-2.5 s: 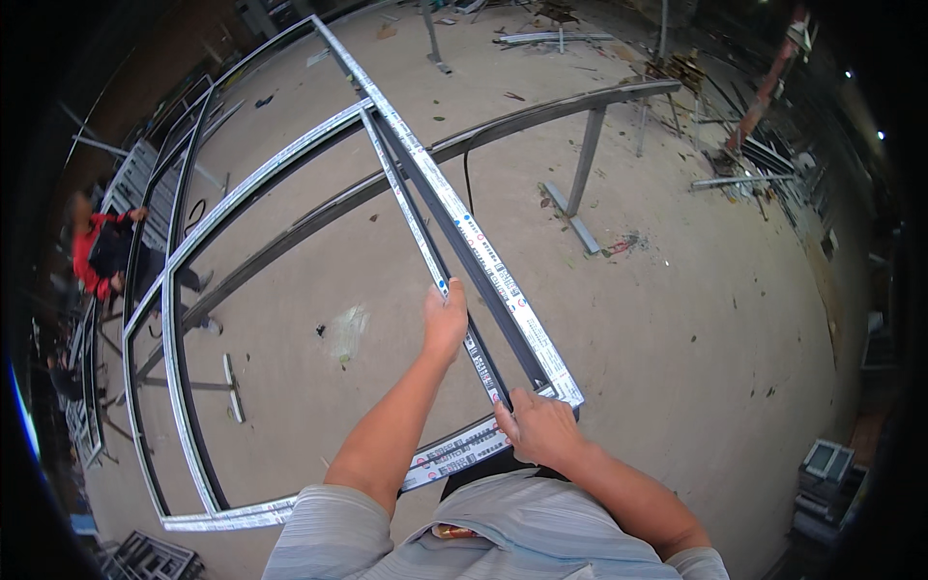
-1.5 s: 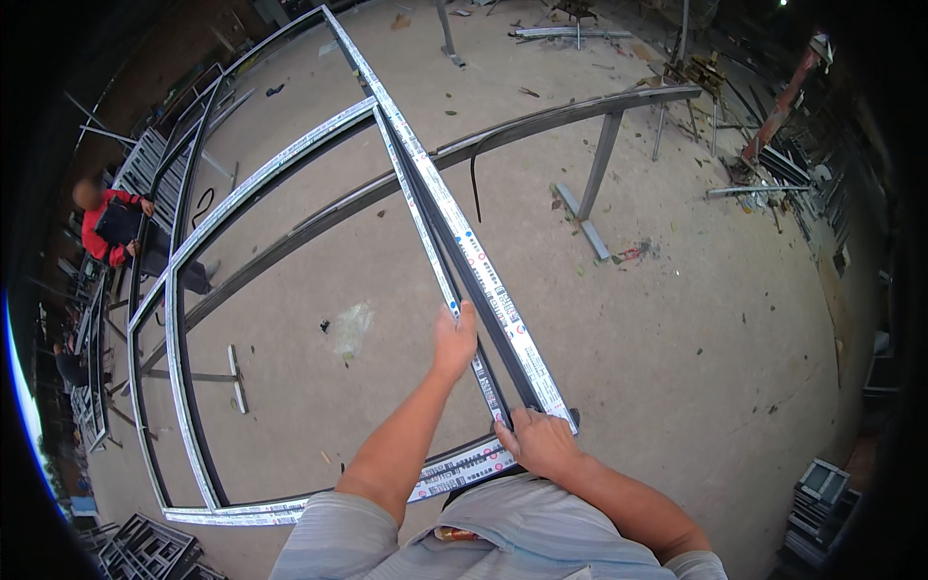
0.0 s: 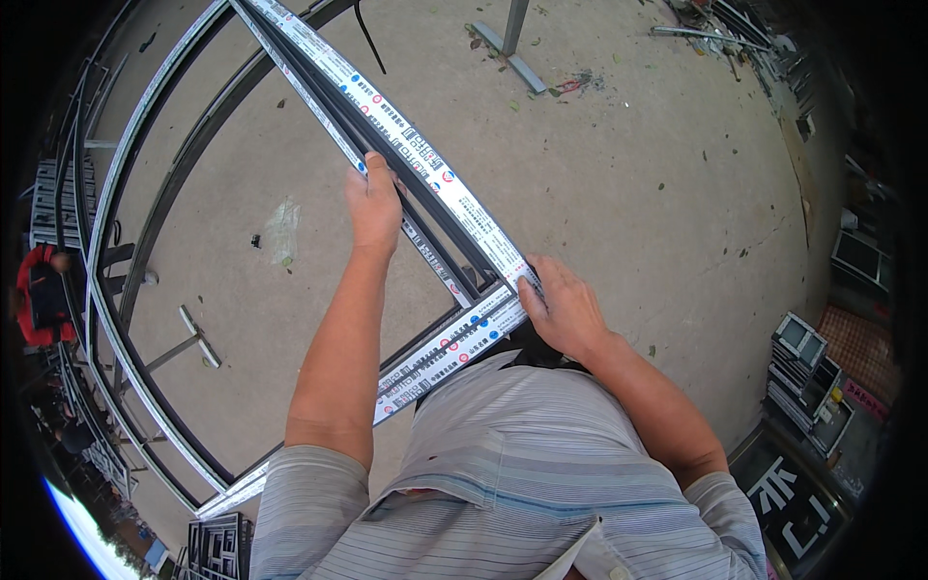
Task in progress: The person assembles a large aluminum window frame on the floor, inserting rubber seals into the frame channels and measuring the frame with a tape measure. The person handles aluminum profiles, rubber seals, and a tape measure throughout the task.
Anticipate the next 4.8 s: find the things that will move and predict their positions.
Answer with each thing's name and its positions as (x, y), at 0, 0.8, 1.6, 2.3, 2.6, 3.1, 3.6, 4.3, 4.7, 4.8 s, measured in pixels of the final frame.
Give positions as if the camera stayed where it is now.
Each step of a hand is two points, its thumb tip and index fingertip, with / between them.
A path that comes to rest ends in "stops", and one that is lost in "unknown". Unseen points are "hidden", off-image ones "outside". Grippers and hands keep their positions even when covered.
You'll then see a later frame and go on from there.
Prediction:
narrow aluminum strip with printed white film: (349, 151) (349, 148) (344, 138) (350, 140) (353, 138) (353, 131) stops
right hand: (525, 284)/(528, 262) (524, 285)/(532, 270) (512, 283)/(526, 259) (520, 270)/(531, 273) (518, 272)/(531, 275) (490, 292)/(525, 272) (466, 277)/(505, 244) (470, 273)/(507, 241) stops

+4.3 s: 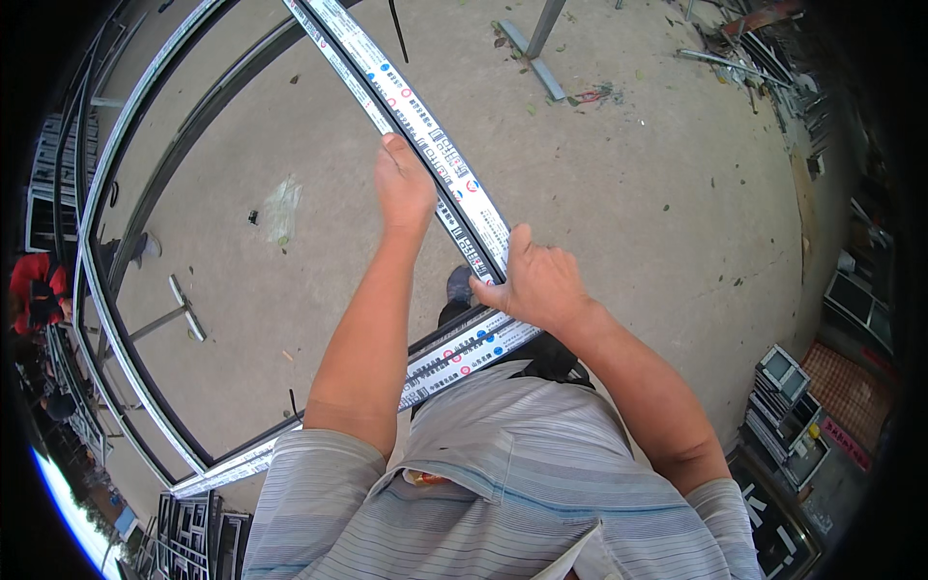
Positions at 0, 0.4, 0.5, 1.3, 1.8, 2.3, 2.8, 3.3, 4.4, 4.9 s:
narrow aluminum strip with printed white film: (380, 122) (382, 122) (383, 121) (386, 126) (391, 129) (384, 115) (358, 95) (334, 62) (318, 42) (328, 51)
left hand: (392, 132)/(420, 148) (391, 132)/(422, 150) (391, 131)/(423, 150) (389, 132)/(420, 162) (421, 119)/(413, 165) (433, 139)/(383, 168) (429, 145)/(382, 181) (447, 164)/(403, 203) (484, 215)/(439, 247) (464, 178)/(437, 213)
right hand: (481, 283)/(521, 255) (481, 282)/(522, 254) (482, 282)/(523, 255) (478, 285)/(521, 258) (484, 281)/(523, 253) (484, 288)/(516, 261) (551, 174)/(560, 159) (428, 64)/(417, 52) (303, 32)/(310, 26) (308, 24)/(306, 20)

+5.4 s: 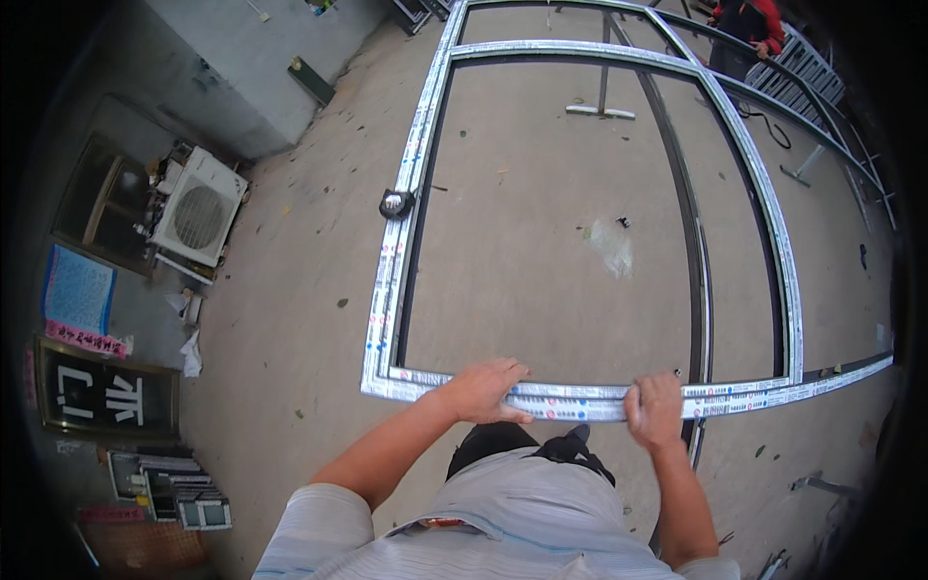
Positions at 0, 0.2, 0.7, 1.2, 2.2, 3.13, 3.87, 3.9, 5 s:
narrow aluminum strip with printed white film: (597, 391) (621, 393) (628, 395) (647, 392) (647, 392) hidden hidden hidden hidden
black tape measure with green blade: (396, 204) (396, 204) (408, 208) (437, 250) (529, 519) outside outside outside outside
left hand: (526, 411)/(520, 367) (477, 305)/(465, 262) (422, 222)/(410, 195) (447, 266)/(438, 230) (508, 504)/(558, 510) outside outside outside outside
right hand: (633, 392)/(640, 389) (588, 393)/(596, 395) (583, 394)/(593, 407) (571, 380)/(583, 383) (524, 503)/(559, 500) outside outside outside outside

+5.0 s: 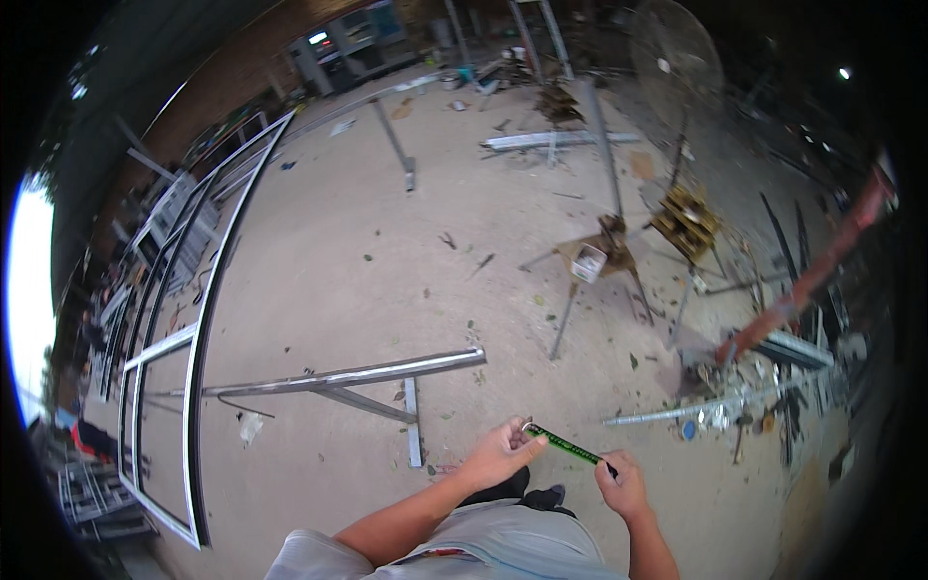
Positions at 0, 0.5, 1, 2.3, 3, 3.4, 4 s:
black tape measure with green blade: (610, 470) (596, 373) (577, 281) (462, 156) (483, 106) (506, 113) (524, 108)
left hand: (545, 438)/(531, 445) (550, 342)/(546, 359) (541, 276)/(540, 295) (444, 155)/(445, 166) (426, 95)/(433, 104) (425, 47)/(432, 52) (435, 13)/(445, 18)
right hand: (600, 466)/(600, 461) (588, 381)/(587, 377) (571, 289)/(568, 287) (459, 161)/(458, 162) (476, 108)/(477, 110) (502, 113)/(501, 115) (522, 109)/(521, 111)

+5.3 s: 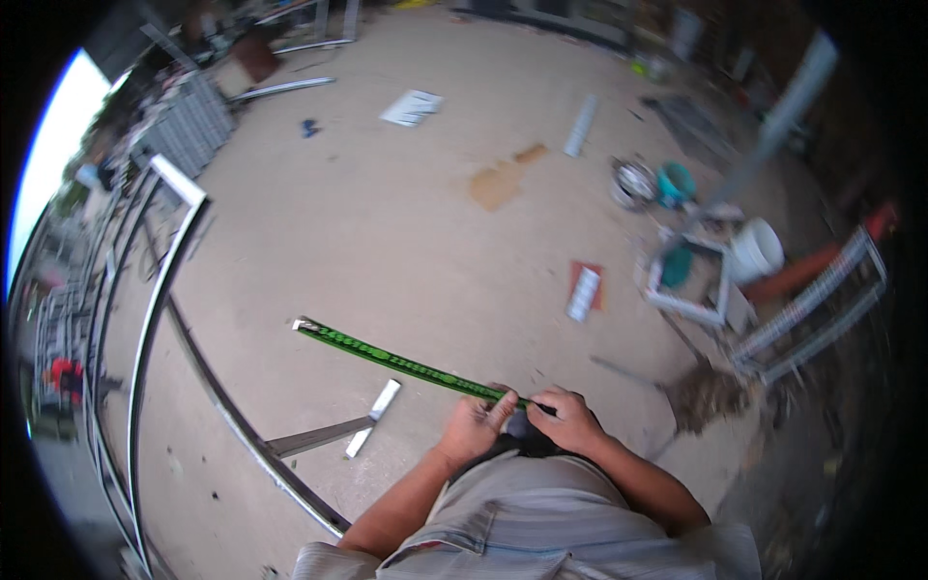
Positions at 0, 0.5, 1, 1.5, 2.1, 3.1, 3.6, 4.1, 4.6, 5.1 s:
black tape measure with green blade: (545, 409) (477, 262) (411, 166) (328, 139) (256, 127) (204, 128) (205, 103) (191, 108) (178, 120) (176, 126)
left hand: (518, 398)/(515, 406) (436, 259)/(444, 281) (287, 219)/(304, 232) (258, 156)/(269, 167) (231, 147)/(241, 153) (177, 159)/(184, 159) (158, 171)/(164, 170) (150, 176)/(154, 174) stops
right hand: (532, 412)/(533, 409) (471, 272)/(467, 271) (427, 188)/(428, 189) (342, 156)/(345, 159) (258, 134)/(259, 136) (207, 134)/(207, 135) (218, 108)/(217, 108) (207, 108)/(207, 109) (189, 120)/(190, 120) (184, 127)/(186, 127)

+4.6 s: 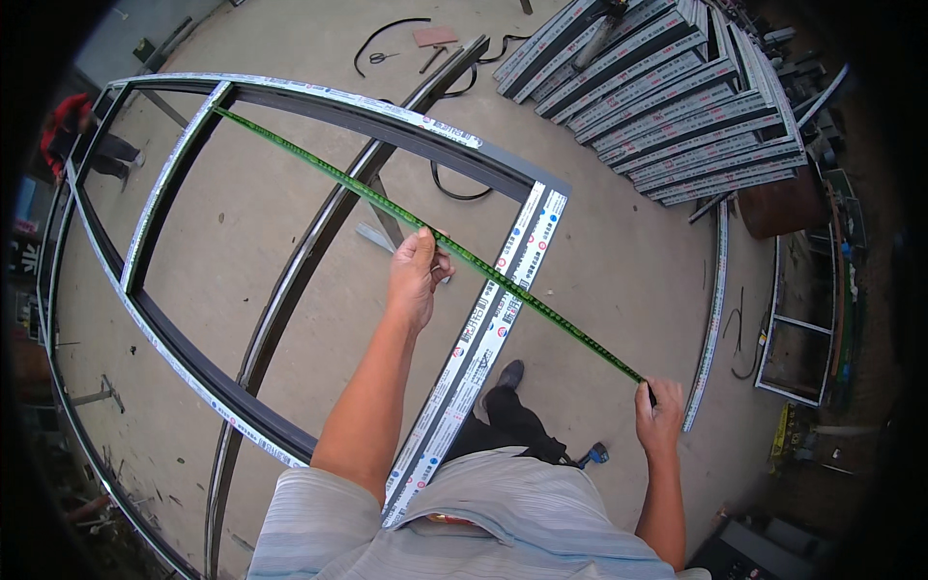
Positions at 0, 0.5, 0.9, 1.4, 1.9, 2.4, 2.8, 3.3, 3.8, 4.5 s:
black tape measure with green blade: (651, 393) (647, 326) (646, 290) (650, 274) (645, 247) (645, 237) stops
left hand: (424, 227)/(441, 237) (429, 190)/(445, 200) (415, 158)/(435, 165) (417, 148)/(437, 154) (411, 138)/(426, 143) (402, 132)/(412, 141) (399, 133)/(410, 135) stops
right hand: (644, 388)/(647, 382) (638, 324)/(639, 320) (643, 300)/(643, 296) (656, 291)/(658, 288) (653, 271)/(654, 269) (650, 264)/(651, 258) stops

